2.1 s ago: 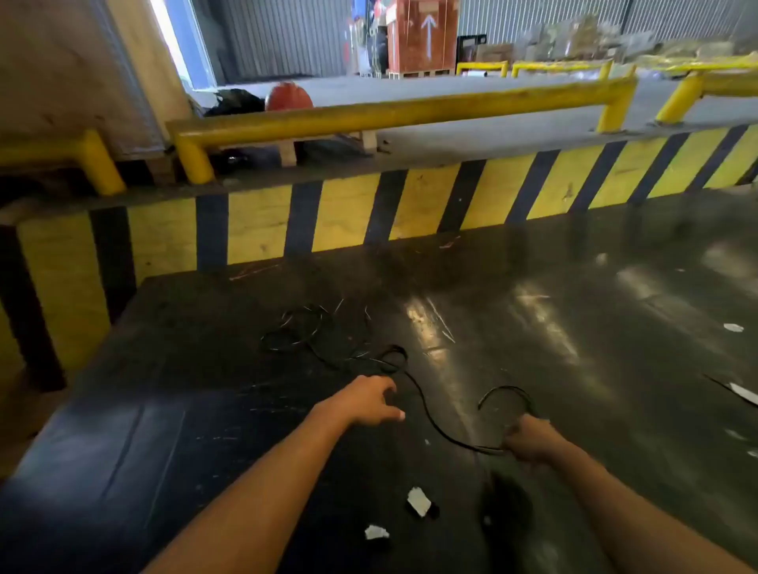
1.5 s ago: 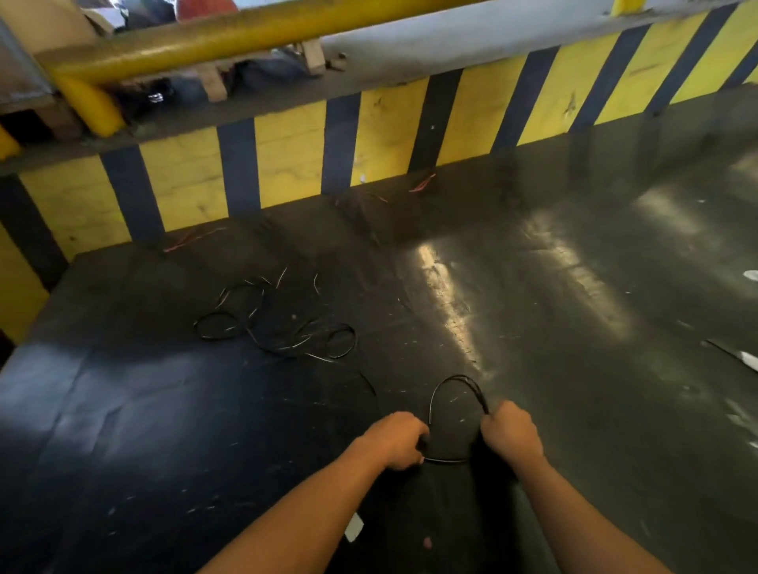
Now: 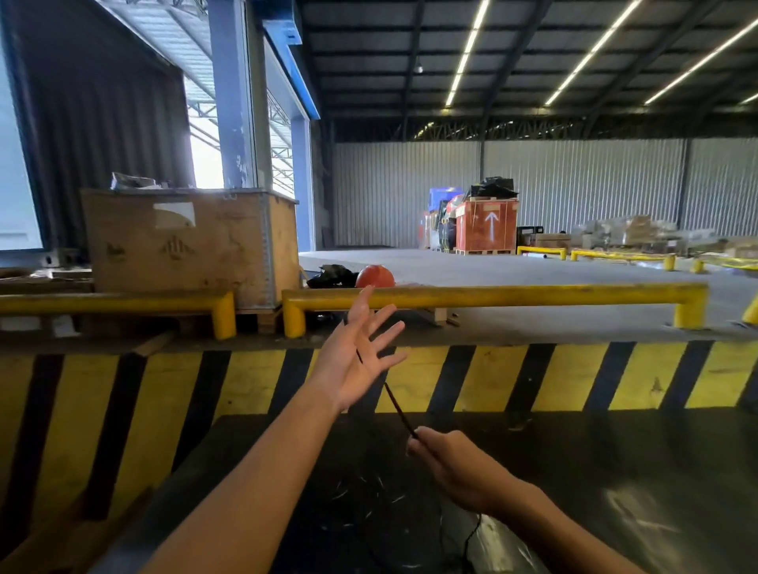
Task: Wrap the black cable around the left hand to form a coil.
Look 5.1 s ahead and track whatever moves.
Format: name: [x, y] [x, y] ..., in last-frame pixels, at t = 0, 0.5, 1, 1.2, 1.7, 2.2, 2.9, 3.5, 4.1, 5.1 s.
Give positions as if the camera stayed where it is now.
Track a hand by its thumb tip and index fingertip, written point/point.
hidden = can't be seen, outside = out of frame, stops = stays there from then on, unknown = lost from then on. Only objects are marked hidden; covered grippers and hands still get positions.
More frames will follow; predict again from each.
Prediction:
black cable: [409, 432] [440, 361] [387, 417] [392, 392] [378, 326] [371, 396] [336, 398] [406, 327] [403, 418] [422, 380]
left hand: [369, 307]/[375, 286] [403, 389]/[404, 394] [358, 292]/[365, 286] [384, 349]/[386, 337] [356, 259]/[379, 251] [408, 358]/[419, 368] [375, 346]/[368, 346] [397, 269]/[439, 268] [440, 371]/[461, 391] [441, 321]/[480, 335]
right hand: [406, 440]/[405, 451] [463, 343]/[462, 346] [415, 461]/[417, 474] [446, 377]/[454, 392] [396, 400]/[393, 410] [444, 310]/[444, 316] [432, 376]/[449, 392] [418, 409]/[414, 436] [446, 333]/[456, 338] [460, 342]/[451, 350]

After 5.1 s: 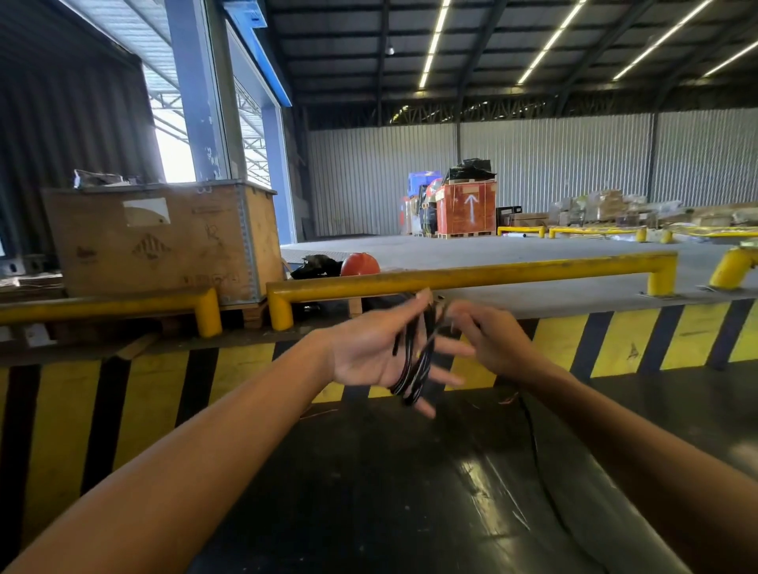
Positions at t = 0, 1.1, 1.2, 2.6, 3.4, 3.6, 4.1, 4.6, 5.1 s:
black cable: [415, 359] [401, 231] [386, 240] [383, 404] [371, 362] [386, 394] [415, 376] [405, 366] [396, 344]
left hand: [431, 298]/[469, 310] [372, 186]/[405, 173] [373, 197]/[390, 187] [428, 363]/[429, 388] [395, 316]/[406, 319] [413, 346]/[439, 370] [409, 302]/[433, 369] [391, 289]/[381, 349] [375, 278]/[384, 323]
right hand: [449, 319]/[441, 328] [412, 341]/[415, 370] [417, 331]/[422, 355] [447, 346]/[470, 354] [414, 380]/[424, 396] [439, 332]/[439, 347] [432, 340]/[405, 345] [425, 333]/[395, 334] [426, 322]/[396, 337]

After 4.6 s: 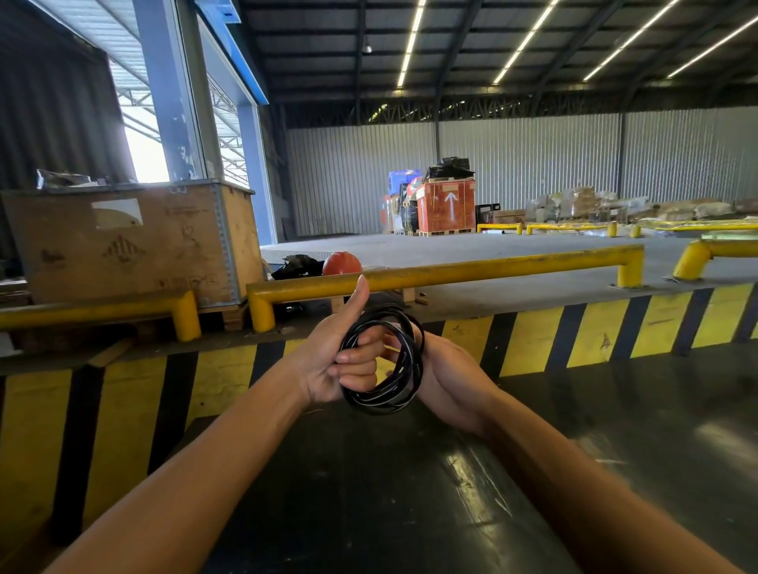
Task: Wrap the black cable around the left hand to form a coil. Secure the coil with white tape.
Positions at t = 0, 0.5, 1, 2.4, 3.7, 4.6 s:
black cable: [385, 360] [376, 339] [390, 404] outside [474, 450] [503, 429]
black and white tape piece: hidden hidden hidden outside [508, 382] [533, 371]
left hand: [369, 285]/[361, 344] [354, 274]/[364, 318] [410, 321]/[401, 361] outside [511, 395]/[517, 397] [517, 356]/[518, 358]
right hand: [404, 327]/[375, 329] [405, 315]/[376, 331] [397, 363]/[390, 377] outside [509, 374]/[505, 395] [520, 376]/[523, 382]

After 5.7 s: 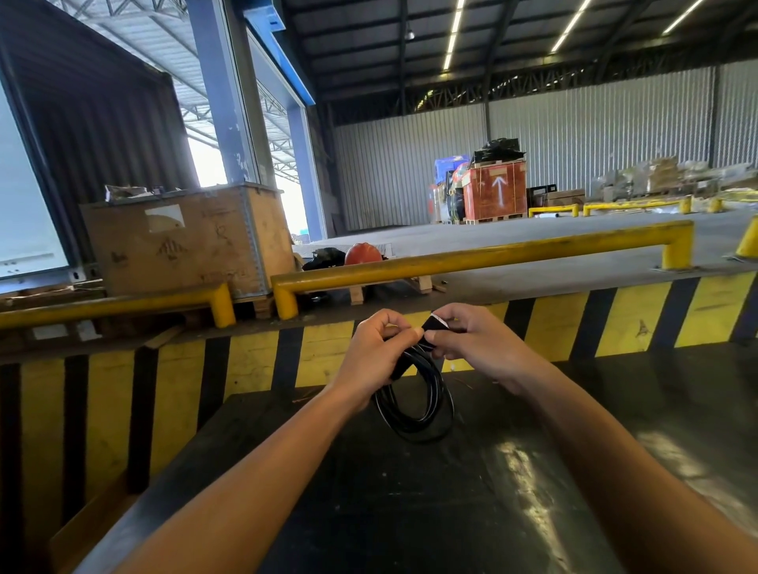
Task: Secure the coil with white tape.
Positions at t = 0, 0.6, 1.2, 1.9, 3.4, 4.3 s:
black cable: [412, 394] [406, 390] [409, 388] [421, 394] [311, 556] outside
black and white tape piece: [432, 327] [408, 324] [411, 329] [424, 349] hidden outside
black and white tape piece: outside outside outside outside outside [307, 522]
left hand: [420, 328]/[418, 330] [404, 326]/[414, 333] [403, 330]/[410, 337] [415, 332]/[418, 354] [307, 536]/[301, 526] [281, 558]/[292, 554]
right hand: [426, 330]/[421, 325] [406, 381]/[392, 354] [407, 351]/[400, 342] [425, 339]/[414, 343] outside/[381, 570] [318, 516]/[323, 509]

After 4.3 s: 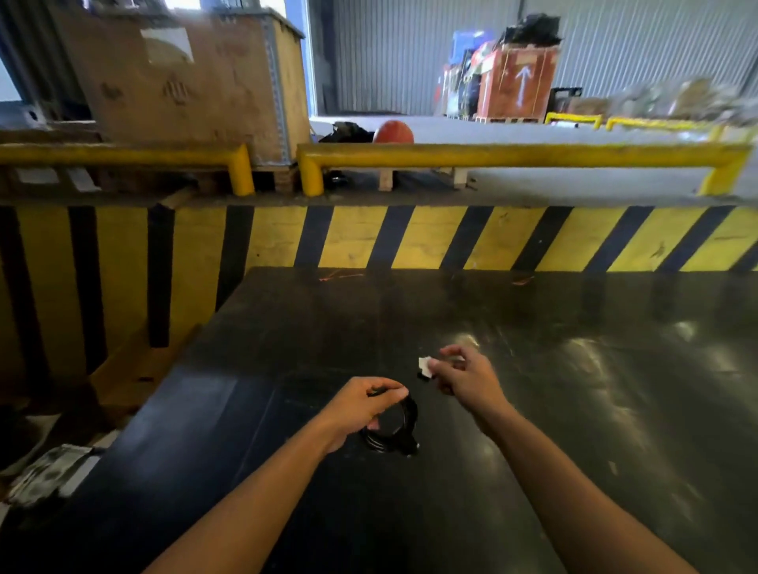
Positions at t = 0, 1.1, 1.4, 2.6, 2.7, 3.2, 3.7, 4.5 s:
black cable: [390, 421] [437, 273] [437, 274] [444, 265] [448, 261] [456, 265] [456, 253] [487, 222]
black and white tape piece: [409, 446] [462, 292] [462, 294] [470, 288] [476, 285] [489, 293] [487, 281] [500, 262]
black and white tape piece: [425, 367] [452, 229] [456, 229] [467, 227] [476, 220] [518, 200] [483, 226] [499, 224]
left hand: [404, 391]/[408, 390] [455, 241]/[456, 246] [456, 242]/[456, 250] [466, 207]/[464, 236] [473, 206]/[469, 235] [473, 204]/[477, 230] [447, 168]/[462, 213] [471, 232]/[476, 210]
right hand: [427, 364]/[436, 359] [459, 229]/[448, 239] [465, 225]/[455, 234] [470, 219]/[460, 223] [485, 211]/[469, 222] [496, 207]/[524, 176] [475, 231]/[484, 198] [511, 213]/[519, 200]

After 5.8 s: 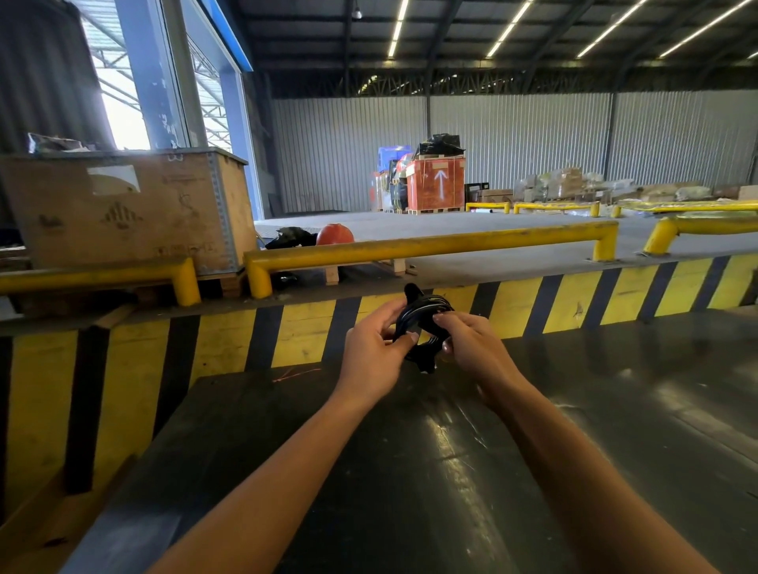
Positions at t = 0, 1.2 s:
black cable: [423, 328] [424, 441]
black and white tape piece: [425, 360] [407, 480]
black and white tape piece: [413, 296] [431, 403]
left hand: [412, 337]/[407, 290] [413, 426]/[433, 396]
right hand: [437, 312]/[420, 321] [431, 390]/[426, 385]

